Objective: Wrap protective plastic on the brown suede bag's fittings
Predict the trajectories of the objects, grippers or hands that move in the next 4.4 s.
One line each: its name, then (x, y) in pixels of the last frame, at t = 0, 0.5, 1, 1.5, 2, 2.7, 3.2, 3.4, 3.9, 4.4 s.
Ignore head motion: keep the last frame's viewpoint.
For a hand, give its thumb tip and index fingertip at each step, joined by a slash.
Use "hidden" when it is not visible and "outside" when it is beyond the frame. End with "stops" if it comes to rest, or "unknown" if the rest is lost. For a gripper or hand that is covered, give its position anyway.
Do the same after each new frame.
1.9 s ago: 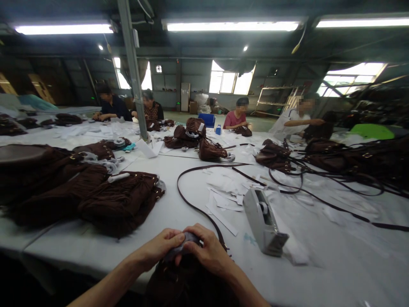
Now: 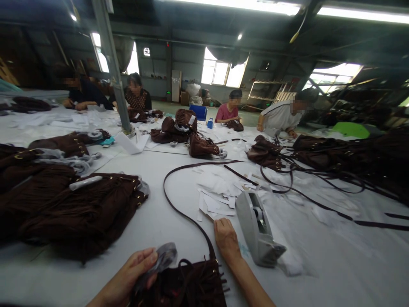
brown suede fringed bag: (185, 287) (177, 297) outside outside outside outside outside outside outside outside
white paper strip: (211, 218) (210, 230) (172, 268) (164, 268) (173, 288) (169, 259) (162, 267) (164, 266) (157, 269) (172, 296)
left hand: (161, 251)/(161, 266) (154, 244)/(151, 259) (159, 251)/(160, 260) (160, 257)/(162, 266) (164, 270)/(165, 276) (167, 281)/(166, 289) (166, 290)/(165, 292) (168, 289)/(165, 295) (166, 287)/(165, 297) (163, 284)/(160, 299)
right hand: (217, 222)/(213, 227) (212, 233)/(209, 232) (172, 265)/(169, 281) (167, 263)/(165, 285) (168, 279)/(163, 279) (173, 271)/(167, 281) (173, 283)/(165, 288) (175, 277)/(172, 272) (173, 273)/(169, 282) outside/(181, 264)

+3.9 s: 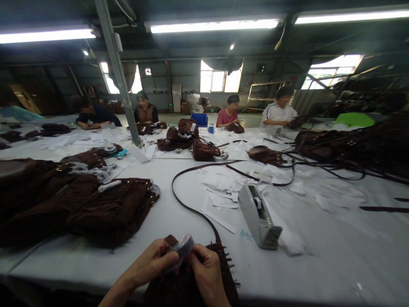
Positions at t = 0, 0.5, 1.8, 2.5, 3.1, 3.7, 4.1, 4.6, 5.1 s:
brown suede fringed bag: (181, 287) (178, 287) (175, 293) (181, 294) (175, 295) (171, 298) (172, 303) (172, 304) (168, 303)
white paper strip: (173, 243) (186, 261) (187, 271) (192, 253) (188, 250) (185, 252) (189, 255) (190, 261) (180, 250)
left hand: (180, 253)/(180, 265) (178, 251)/(176, 267) (185, 254)/(191, 245) (186, 261)/(192, 261) (191, 263)/(195, 261) (184, 237)/(179, 248) (185, 235)/(182, 251) (187, 238)/(187, 253) (186, 260)/(185, 258)
right hand: (185, 246)/(182, 255) (196, 281)/(191, 238) (197, 263)/(184, 261) (191, 260)/(194, 248) (196, 257)/(188, 245) (193, 257)/(184, 241) (192, 260)/(182, 250) (195, 265)/(189, 258) (190, 261)/(182, 252)

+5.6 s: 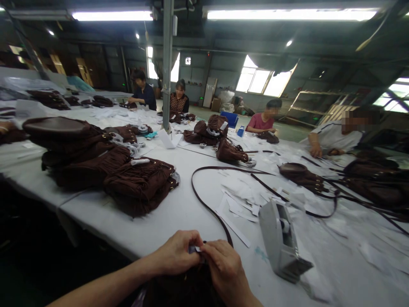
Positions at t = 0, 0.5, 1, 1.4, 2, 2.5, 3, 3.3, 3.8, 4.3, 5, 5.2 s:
brown suede fringed bag: (180, 290) (179, 289) (175, 288) (181, 287) (210, 282) (211, 278) (212, 279) (207, 282) (192, 291) stops
piece of clear tape: hidden hidden hidden hidden hidden (305, 265) (303, 277) (272, 277) (202, 252) (201, 251) (200, 248) hidden
left hand: (198, 258)/(203, 253) (205, 257)/(203, 251) (199, 254)/(201, 247) (196, 257)/(198, 253) (196, 248)/(193, 250) (195, 249)/(194, 250) (194, 246)/(194, 250) (198, 245)/(196, 246) (200, 251)/(200, 249) (199, 255)/(202, 253) (199, 244)/(199, 246) (199, 245)/(200, 247)
right hand: (208, 248)/(199, 250) (208, 254)/(196, 252) (205, 265)/(194, 251) (210, 267)/(195, 257) (303, 249)/(296, 255) (309, 259)/(305, 261) (305, 280)/(299, 287) (270, 280)/(266, 282) (202, 254)/(197, 261) (200, 250)/(199, 268) (201, 251)/(199, 257) (202, 252)/(211, 248)

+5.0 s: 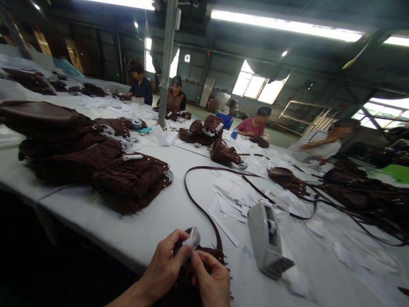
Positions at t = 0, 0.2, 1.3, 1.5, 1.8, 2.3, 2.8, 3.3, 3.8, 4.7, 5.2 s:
brown suede fringed bag: (184, 288) (185, 289) (178, 278) (175, 281) (173, 290) (174, 291) (176, 292) (168, 298) (162, 300) outside outside
white paper strip: (189, 242) (189, 243) (188, 228) (190, 232) (186, 260) (181, 250) stops
left hand: (191, 243)/(190, 245) (191, 245)/(191, 246) (184, 230)/(185, 222) (185, 238)/(188, 227) (182, 266)/(183, 262) (174, 236)/(177, 235) (170, 245)/(175, 231) (162, 246)/(169, 229) (148, 240)/(153, 225) outside/(159, 305) (167, 281)/(156, 276)
right hand: (192, 250)/(190, 255) (194, 251)/(202, 247) (206, 257)/(200, 251) (205, 262)/(201, 256) (199, 289)/(201, 306) (212, 291)/(206, 297) (223, 277)/(221, 292) unknown

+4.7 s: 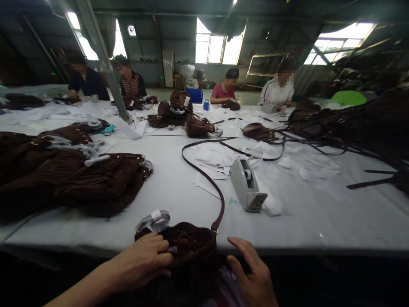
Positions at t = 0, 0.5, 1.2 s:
brown suede fringed bag: (182, 266) (178, 275) (181, 274)
left hand: (169, 271)/(164, 269) (167, 250)/(158, 250) (173, 263)/(176, 264)
right hand: (230, 255)/(228, 239) (193, 252)/(204, 254) (224, 221)/(221, 224)

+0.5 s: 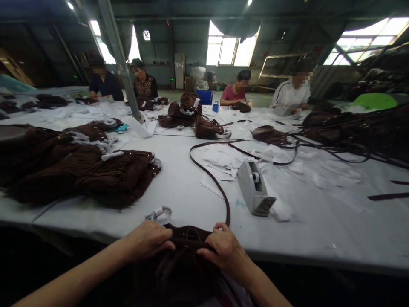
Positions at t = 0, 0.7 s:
left hand: (173, 244)/(164, 243) (179, 256)/(181, 258)
right hand: (198, 248)/(208, 251) (230, 222)/(227, 224)

